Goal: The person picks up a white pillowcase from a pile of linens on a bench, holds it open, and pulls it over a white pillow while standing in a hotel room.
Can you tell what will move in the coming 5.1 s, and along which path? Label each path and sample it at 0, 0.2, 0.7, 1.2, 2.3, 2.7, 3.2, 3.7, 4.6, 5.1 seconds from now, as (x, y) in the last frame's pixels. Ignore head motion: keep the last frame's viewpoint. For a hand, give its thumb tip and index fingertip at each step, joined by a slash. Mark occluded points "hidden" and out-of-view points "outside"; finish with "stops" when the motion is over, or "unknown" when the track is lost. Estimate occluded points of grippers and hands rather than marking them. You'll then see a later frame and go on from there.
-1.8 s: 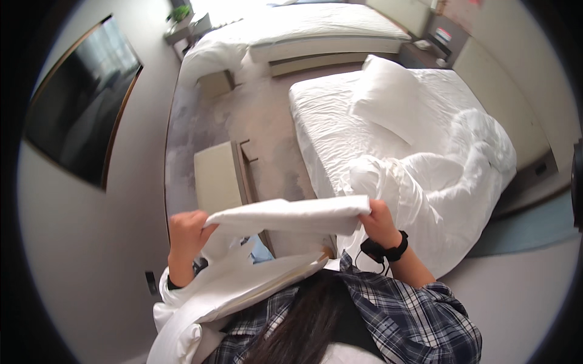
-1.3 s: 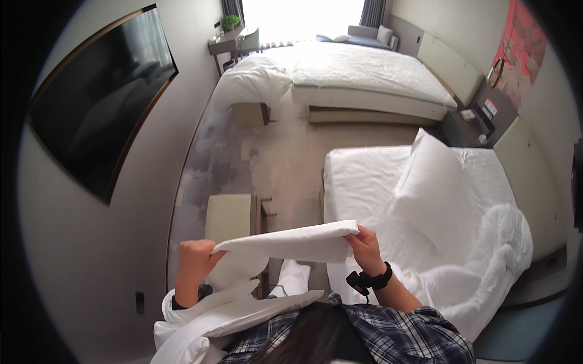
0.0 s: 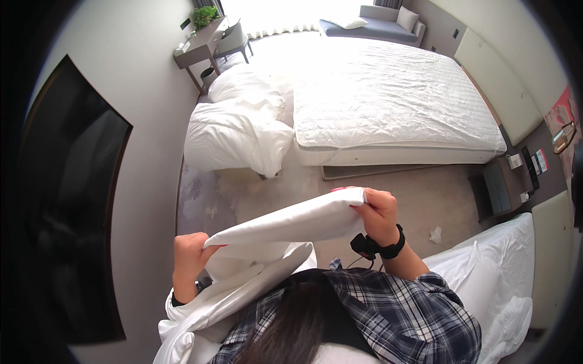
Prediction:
white pillowcase: (228, 273) (212, 212) (220, 94) (260, 57) (254, 36) (259, 17) (272, 26) (280, 22) (293, 16) (286, 24)
flat folded white sheet: (291, 223) (294, 195) (275, 133) (297, 115) (316, 141) (339, 126) (349, 130) stops
thick folded white linen: (223, 300) (223, 300) (223, 300) (223, 300) (223, 300) (223, 300) (226, 69) (286, 87) (387, 107) (387, 107)
left hand: (221, 243)/(205, 247) (225, 180)/(206, 183) (237, 75)/(218, 72) (281, 44)/(270, 36) (300, 51)/(297, 45) (305, 26)/(303, 23) (323, 19)/(318, 23) (307, 37)/(303, 40) (339, 25)/(341, 26) (317, 38)/(320, 38)
right hand: (353, 200)/(343, 194) (338, 137)/(333, 130) (325, 72)/(321, 69) (343, 75)/(340, 73) (331, 67)/(334, 66) (366, 63)/(369, 69) (284, 31)/(285, 28) (363, 20)/(366, 19) (290, 28)/(311, 28) (297, 36)/(300, 42)

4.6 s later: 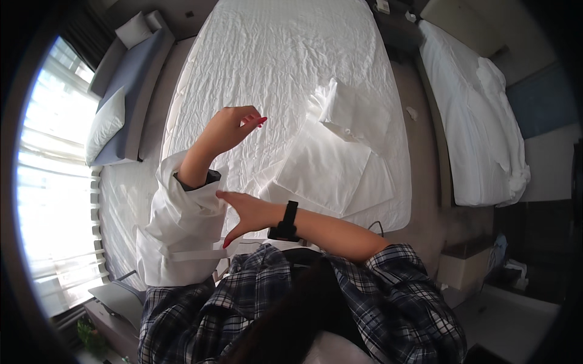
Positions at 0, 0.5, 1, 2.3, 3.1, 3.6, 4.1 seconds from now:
white pillowcase: (182, 227) (230, 253) (215, 228) (107, 242) (68, 219) (71, 163) (46, 137)
left hand: (258, 121)/(257, 120) (239, 180)/(239, 173) (210, 234)/(207, 221) (107, 255)/(103, 238) (78, 242)/(79, 239) (56, 180)/(57, 180) (41, 170)/(39, 176)
right hand: (227, 241)/(217, 189) (298, 229)/(303, 223) (313, 206)/(316, 199) (117, 244)/(96, 222) (56, 195)/(55, 191) (71, 132)/(74, 130) (65, 100)/(62, 103)

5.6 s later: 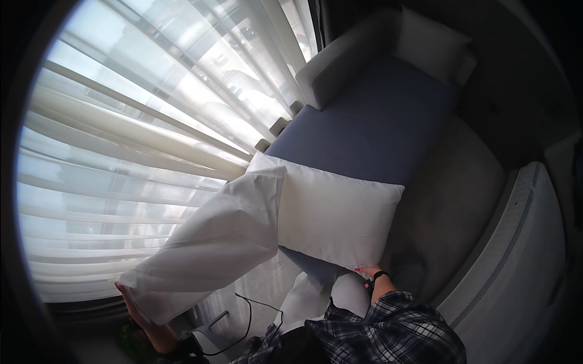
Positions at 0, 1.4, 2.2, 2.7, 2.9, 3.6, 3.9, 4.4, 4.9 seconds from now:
white pillowcase: (219, 237) (252, 250) (496, 342) (463, 363) (463, 363) (463, 363) (463, 363) (463, 363) outside
white pillow: (323, 214) outside outside hidden hidden outside stops
left hand: (122, 286)/(131, 272) (220, 260)/(234, 237) outside outside outside (488, 324)/(487, 316) (471, 300)/(464, 293) (481, 313)/(488, 297) outside

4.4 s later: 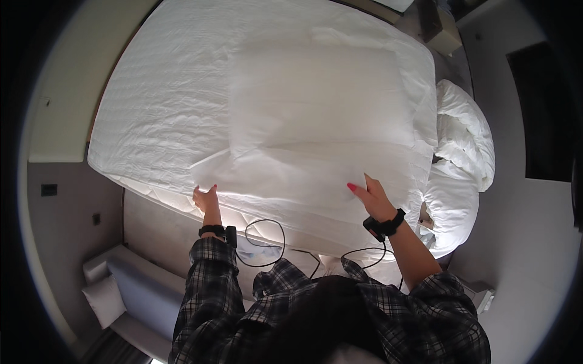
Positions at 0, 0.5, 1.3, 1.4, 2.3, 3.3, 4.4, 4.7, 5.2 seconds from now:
white pillowcase: (282, 177) (371, 214) (462, 305) (465, 304) (507, 215) (443, 166) (383, 177) (362, 175) (386, 170)
white pillow: (319, 100) (319, 100) (319, 100) (319, 100) (319, 100) (319, 100) (301, 92) (343, 56) outside
left hand: (218, 181)/(200, 182) (321, 226)/(325, 220) (431, 295)/(428, 288) (432, 288)/(429, 280) (407, 231)/(413, 229) (340, 286)/(331, 297) (408, 169)/(395, 178) (395, 178)/(384, 192) (400, 125)/(387, 138)
right hand: (352, 184)/(347, 175) (423, 279)/(418, 273) (485, 330)/(485, 327) (491, 329)/(491, 326) (542, 201)/(541, 198) (439, 49)/(437, 49) (384, 52)/(383, 67) outside/(379, 5) unknown

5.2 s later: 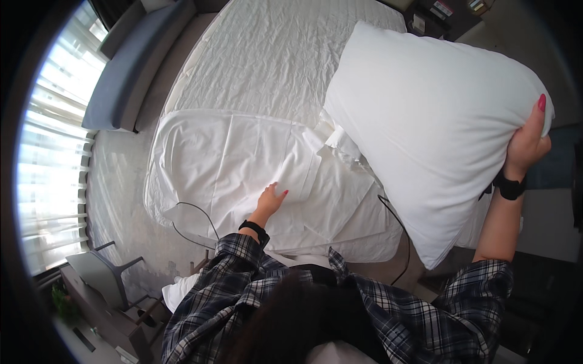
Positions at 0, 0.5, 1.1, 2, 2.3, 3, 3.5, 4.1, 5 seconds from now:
white pillowcase: (232, 168) (217, 166) (217, 166) (217, 166) (217, 166) (229, 162) (228, 160) (226, 170) (215, 174)
white pillow: (428, 132) (378, 189) (325, 181) (327, 186) (327, 201) (337, 206) (341, 203) (336, 203) (321, 183)
left hand: (285, 190)/(271, 181) (253, 168)/(266, 176) (208, 215)/(190, 207) (182, 194)/(180, 193) (272, 193)/(270, 192) (269, 175)/(270, 180) (261, 178)/(256, 181) (248, 213)/(244, 215) (254, 237)/(250, 243)
right hand: (536, 102)/(529, 94) (499, 177)/(494, 174) (286, 217)/(291, 186) (298, 215)/(296, 218) (303, 225)/(294, 221) (303, 166)/(307, 166) (289, 177)/(289, 157) (292, 150)/(285, 146) (272, 202)/(268, 183)

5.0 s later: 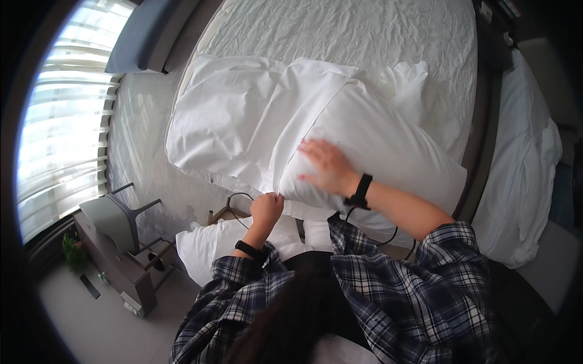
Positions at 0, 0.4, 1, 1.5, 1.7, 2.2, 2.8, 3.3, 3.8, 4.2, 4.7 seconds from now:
white pillowcase: (246, 118) (258, 123) (251, 127) (243, 119) (241, 117) (244, 113) (271, 134) (262, 132) (261, 134) (264, 134) (261, 138)
white pillow: (369, 150) (373, 152) (371, 165) (368, 167) (372, 180) (382, 185) (388, 190) (367, 167) (367, 167) (363, 156) (364, 156)
left hand: (280, 195)/(274, 200) (300, 194)/(291, 199) (292, 214)/(279, 218) (305, 135)/(300, 114) (292, 129)/(289, 119) (303, 123)/(296, 126) (343, 163)/(337, 168) (310, 160)/(302, 154) (278, 191)/(274, 192) (284, 196)/(278, 201) (289, 196)/(283, 201)
right hand: (308, 161)/(308, 137) (313, 169)/(310, 159) (295, 197)/(288, 190) (336, 103)/(348, 101) (329, 133)/(330, 122) (318, 169)/(317, 147) (311, 169)/(313, 170) (341, 118)/(344, 123) (366, 88)/(364, 87) (297, 196)/(290, 184) (297, 191)/(289, 181)

